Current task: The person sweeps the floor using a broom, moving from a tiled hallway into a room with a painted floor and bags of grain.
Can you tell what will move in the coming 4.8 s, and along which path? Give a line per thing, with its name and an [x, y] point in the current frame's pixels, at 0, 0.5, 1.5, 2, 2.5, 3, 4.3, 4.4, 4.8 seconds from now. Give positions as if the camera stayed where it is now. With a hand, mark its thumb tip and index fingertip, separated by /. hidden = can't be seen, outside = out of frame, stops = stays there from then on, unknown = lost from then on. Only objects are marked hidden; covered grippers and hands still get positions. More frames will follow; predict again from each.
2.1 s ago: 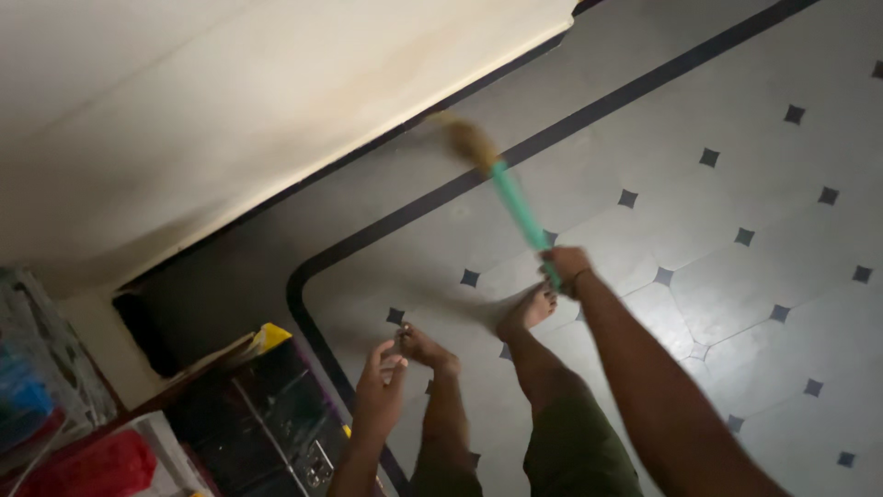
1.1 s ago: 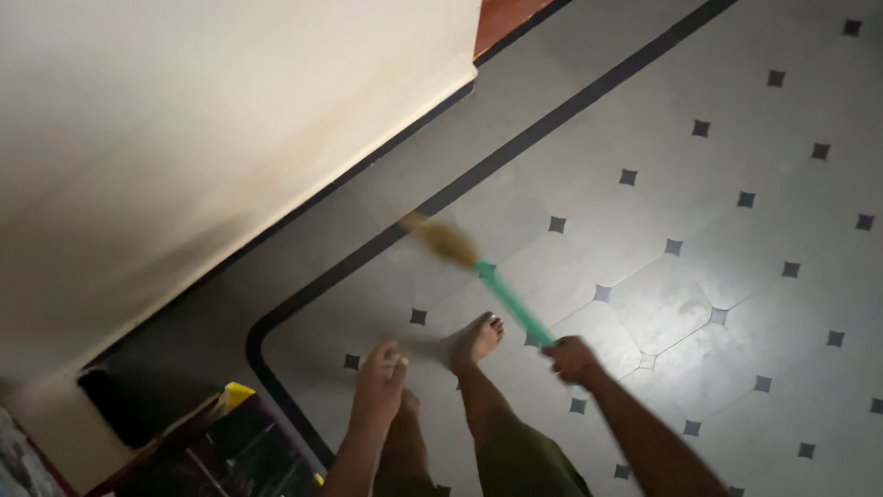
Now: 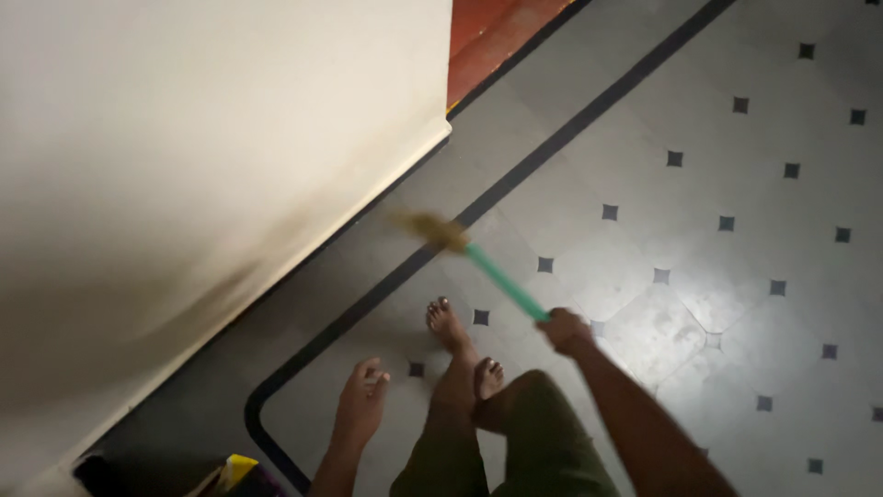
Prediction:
grass broom with green handle: [483, 262] [516, 212] [533, 130] [617, 74] [653, 126] [602, 189] [646, 90] [690, 47] [623, 44]
left hand: [389, 372]/[374, 362] [405, 322]/[394, 310] [540, 219]/[521, 211] [526, 227]/[507, 220] [551, 203]/[531, 196] [546, 208]/[524, 200] [483, 167]/[466, 158] [491, 159]/[473, 149] [556, 119]/[538, 107]
right hand: [536, 328]/[542, 323] [560, 317]/[571, 316] [602, 179]/[609, 187] [649, 168]/[654, 180] [708, 193]/[711, 203] [691, 248]/[694, 254] [691, 145]/[698, 156] [718, 118]/[719, 134] [680, 118]/[683, 136]

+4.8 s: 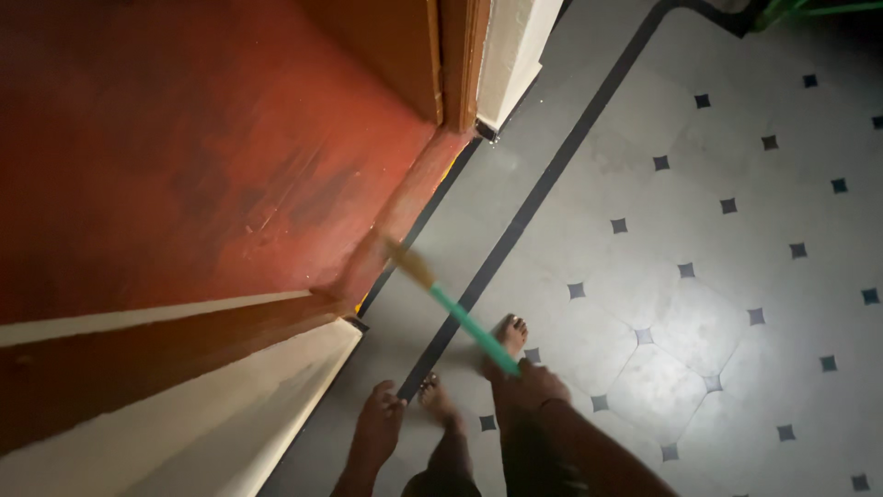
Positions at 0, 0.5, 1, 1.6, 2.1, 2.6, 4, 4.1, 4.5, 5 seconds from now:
grass broom with green handle: [450, 305] [519, 217] [508, 248] [559, 194] [554, 240] [511, 202] [538, 202] [567, 182] [521, 199] [659, 196]
left hand: [403, 402]/[391, 383] [425, 396]/[411, 381] [444, 334]/[427, 320] [431, 368]/[412, 353] [404, 351]/[392, 332] [404, 262]/[395, 246] [439, 191]/[434, 177] [432, 197]/[427, 183] [447, 206]/[443, 191] [488, 192]/[485, 178]
right hand: [508, 373]/[521, 377] [554, 266]/[566, 282] [566, 302]/[577, 310] [605, 265]/[616, 277] [615, 280]/[622, 286] [560, 273]/[571, 279] [575, 261]/[588, 271] [594, 247]/[605, 257] [564, 276]/[575, 278] [658, 303]/[669, 315]

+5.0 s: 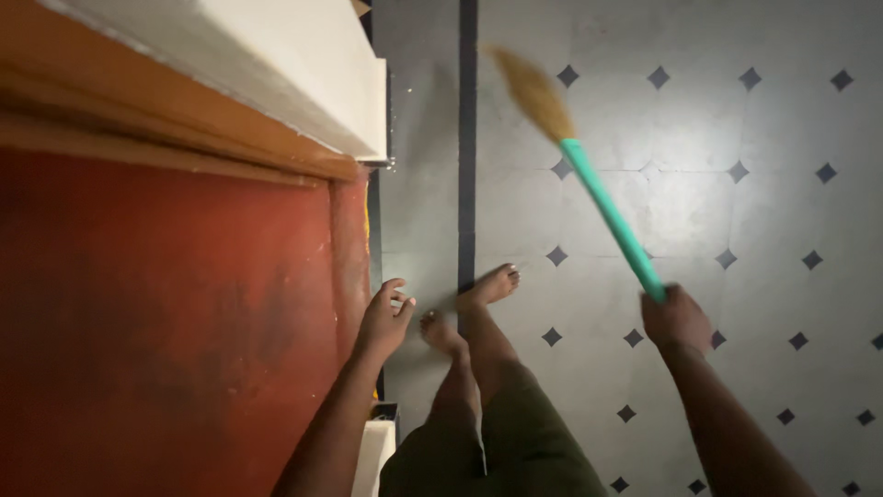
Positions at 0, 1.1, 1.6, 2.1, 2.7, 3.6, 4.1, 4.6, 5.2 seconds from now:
grass broom with green handle: [585, 173] [592, 158] [488, 335] [503, 217] [469, 266] [503, 201] [603, 175] [650, 311] [684, 160]
left hand: [414, 301]/[401, 281] [438, 221]/[436, 202] [413, 193]/[417, 175] [422, 155]/[424, 139] [415, 169]/[420, 152] [407, 173]/[409, 156] [416, 153]/[419, 137] [472, 174]/[476, 156] [548, 154]/[548, 136]
right hand: [643, 299]/[659, 298] [556, 271]/[549, 282] [475, 329]/[461, 329] [439, 296]/[432, 307] [400, 294]/[398, 294] [445, 237]/[448, 242] [552, 291]/[568, 303] [612, 322]/[595, 319] [649, 260]/[635, 279]

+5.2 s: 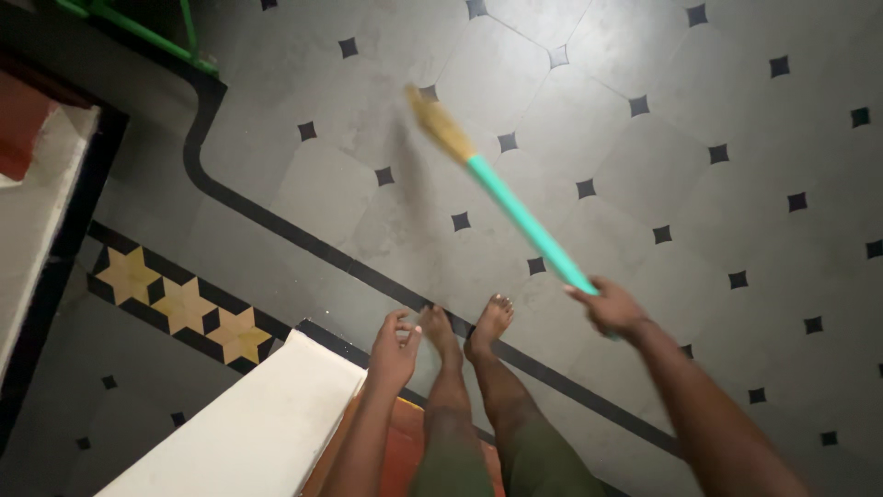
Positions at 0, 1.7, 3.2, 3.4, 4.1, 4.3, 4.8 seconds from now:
grass broom with green handle: [497, 188] [550, 62] outside outside outside outside outside
left hand: [419, 330]/[406, 312] [422, 222]/[408, 209] [441, 78]/[424, 76] [429, 54]/[414, 53] [396, 58]/[386, 67] [383, 17]/[373, 28] outside
right hand: [566, 287]/[581, 290] [553, 160]/[560, 155] [479, 9]/[496, 18] outside outside outside outside

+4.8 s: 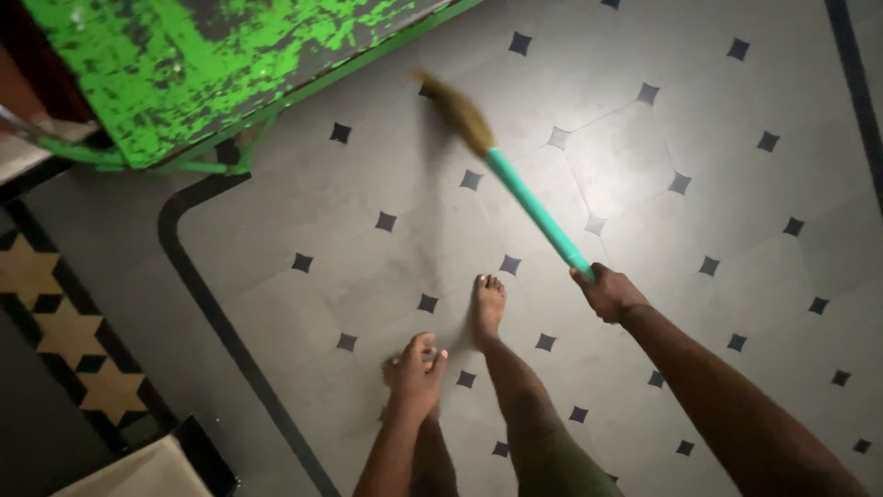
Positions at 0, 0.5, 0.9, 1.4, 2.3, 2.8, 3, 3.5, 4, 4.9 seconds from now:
grass broom with green handle: [508, 177] [305, 297] [390, 301] [322, 362] [406, 411] [311, 429] [429, 472] [308, 491] [245, 482] outside
left hand: [443, 356]/[429, 339] [338, 468]/[325, 452] outside/[309, 480] [311, 493]/[302, 475] [333, 475]/[320, 458] outside outside outside outside outside
right hand: [565, 271]/[580, 281] [378, 358]/[400, 353] [459, 428]/[476, 417] [361, 451]/[371, 432] outside/[433, 480] outside outside outside outside outside

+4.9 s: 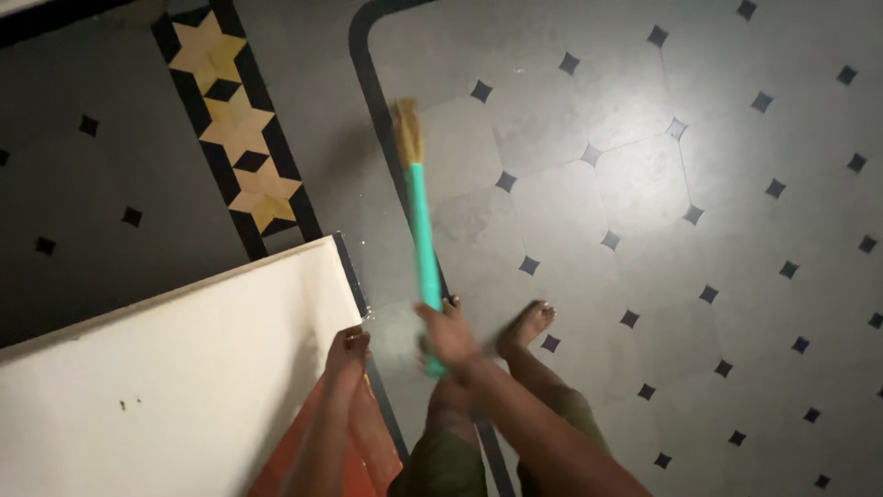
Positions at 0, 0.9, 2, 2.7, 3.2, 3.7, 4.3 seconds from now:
grass broom with green handle: [419, 207] [456, 217] [487, 71] [457, 209] [502, 281] [478, 257] [497, 180]
left hand: [368, 334]/[363, 330] [387, 304]/[377, 297] [448, 239]/[434, 238] [499, 357]/[486, 358] [598, 397]/[583, 400] [597, 390]/[583, 391] [606, 372]/[592, 375]
right hand: [422, 309]/[429, 312] [467, 303]/[466, 310] [525, 160]/[533, 166] [596, 217]/[611, 208] [573, 233]/[571, 214] [608, 217]/[609, 195] [579, 122]/[583, 101]

